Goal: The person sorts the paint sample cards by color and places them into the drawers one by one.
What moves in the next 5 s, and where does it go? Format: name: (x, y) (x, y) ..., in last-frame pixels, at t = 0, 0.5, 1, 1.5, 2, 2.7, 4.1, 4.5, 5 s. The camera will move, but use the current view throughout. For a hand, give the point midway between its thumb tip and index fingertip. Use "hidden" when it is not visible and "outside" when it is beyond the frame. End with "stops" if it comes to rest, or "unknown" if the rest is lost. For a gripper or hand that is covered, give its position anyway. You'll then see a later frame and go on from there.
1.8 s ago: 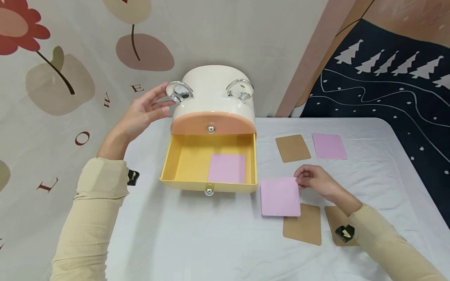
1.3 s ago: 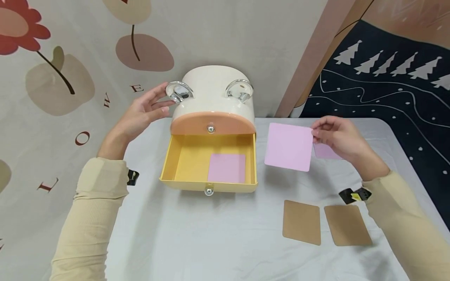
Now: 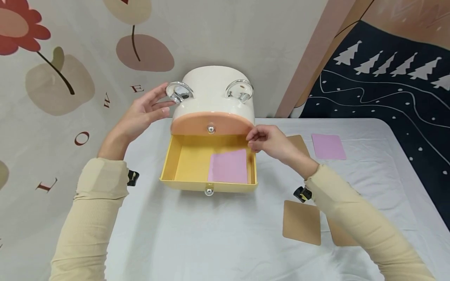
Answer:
pink paint sample card: (328, 147) (328, 147) (328, 147) (328, 147) (329, 146) (324, 149) (267, 145) (243, 155) (229, 168)
right hand: (243, 143) (279, 134) (324, 137) (337, 147) (335, 150) (333, 154) (282, 147) (257, 156) (247, 161)

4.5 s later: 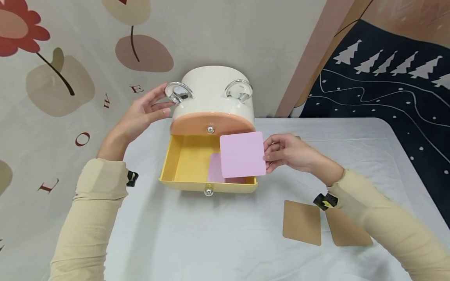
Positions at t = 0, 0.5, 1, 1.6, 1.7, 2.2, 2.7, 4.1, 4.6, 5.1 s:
pink paint sample card: (243, 155) (228, 168) (228, 168) (228, 168) (228, 168) (229, 157) hidden hidden hidden hidden
yellow drawer: (209, 164) (209, 164) (209, 164) (209, 164) (209, 163) (210, 156) (213, 144) stops
green drawer: hidden hidden hidden hidden hidden hidden (212, 157) (213, 155) (214, 163) (214, 172)
right hand: (257, 156) (247, 161) (238, 167) (208, 209) (206, 209) (206, 190) (212, 156) (213, 163) (213, 183) (215, 206)

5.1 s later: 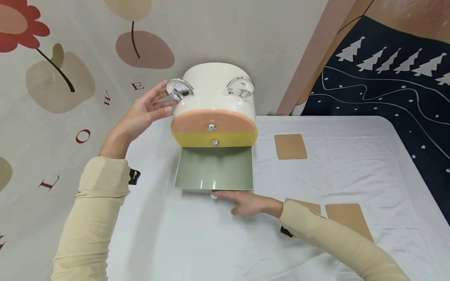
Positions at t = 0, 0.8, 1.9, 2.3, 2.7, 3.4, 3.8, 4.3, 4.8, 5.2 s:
brown paint sample card: (290, 147) (290, 147) (290, 147) (290, 147) (290, 146) (289, 154) (291, 158) (271, 163) (232, 170) (220, 180)
right hand: (216, 204) (225, 195) (298, 142) (294, 142) (292, 140) (297, 145) (302, 147) (280, 147) (242, 155) (232, 161)

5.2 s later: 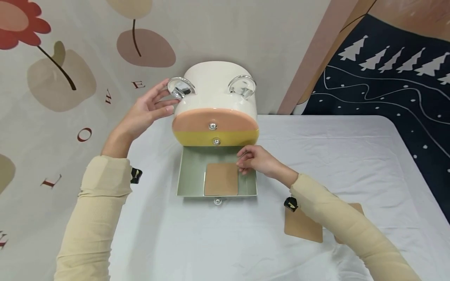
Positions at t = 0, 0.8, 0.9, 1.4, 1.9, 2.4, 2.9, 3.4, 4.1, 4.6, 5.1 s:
brown paint sample card: (302, 223) (302, 223) (302, 223) (302, 223) (302, 223) (303, 219) (302, 204) (298, 171) (237, 170) (225, 180) (225, 180)
right hand: (233, 160) (285, 167) (291, 171) (304, 198) (309, 212) (311, 210) (312, 187) (309, 152) (245, 150) (244, 153) (274, 156)

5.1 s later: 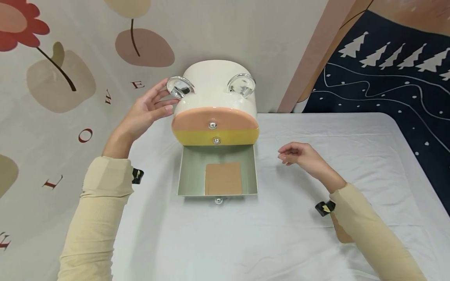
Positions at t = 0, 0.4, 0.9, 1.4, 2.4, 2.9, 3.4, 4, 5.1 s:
brown paint sample card: (342, 231) (342, 231) (342, 231) (342, 231) (352, 219) (316, 179) (261, 168) (225, 177) (219, 179)
right hand: (274, 154) (310, 163) (347, 188) (352, 207) (355, 198) (326, 159) (268, 145) (233, 153) (214, 215)

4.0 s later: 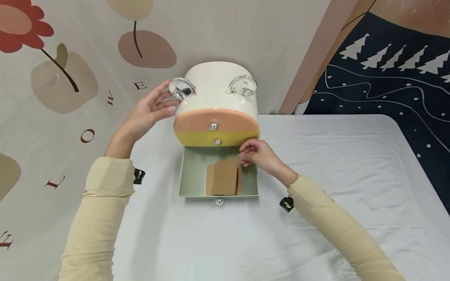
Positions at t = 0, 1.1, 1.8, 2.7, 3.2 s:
green drawer: (219, 173) (218, 173) (217, 165) (220, 154) (219, 151)
brown paint sample card: (226, 177) (220, 180) (221, 163) hidden hidden
right hand: (234, 154) (215, 215) (216, 191) (220, 159) (221, 157)

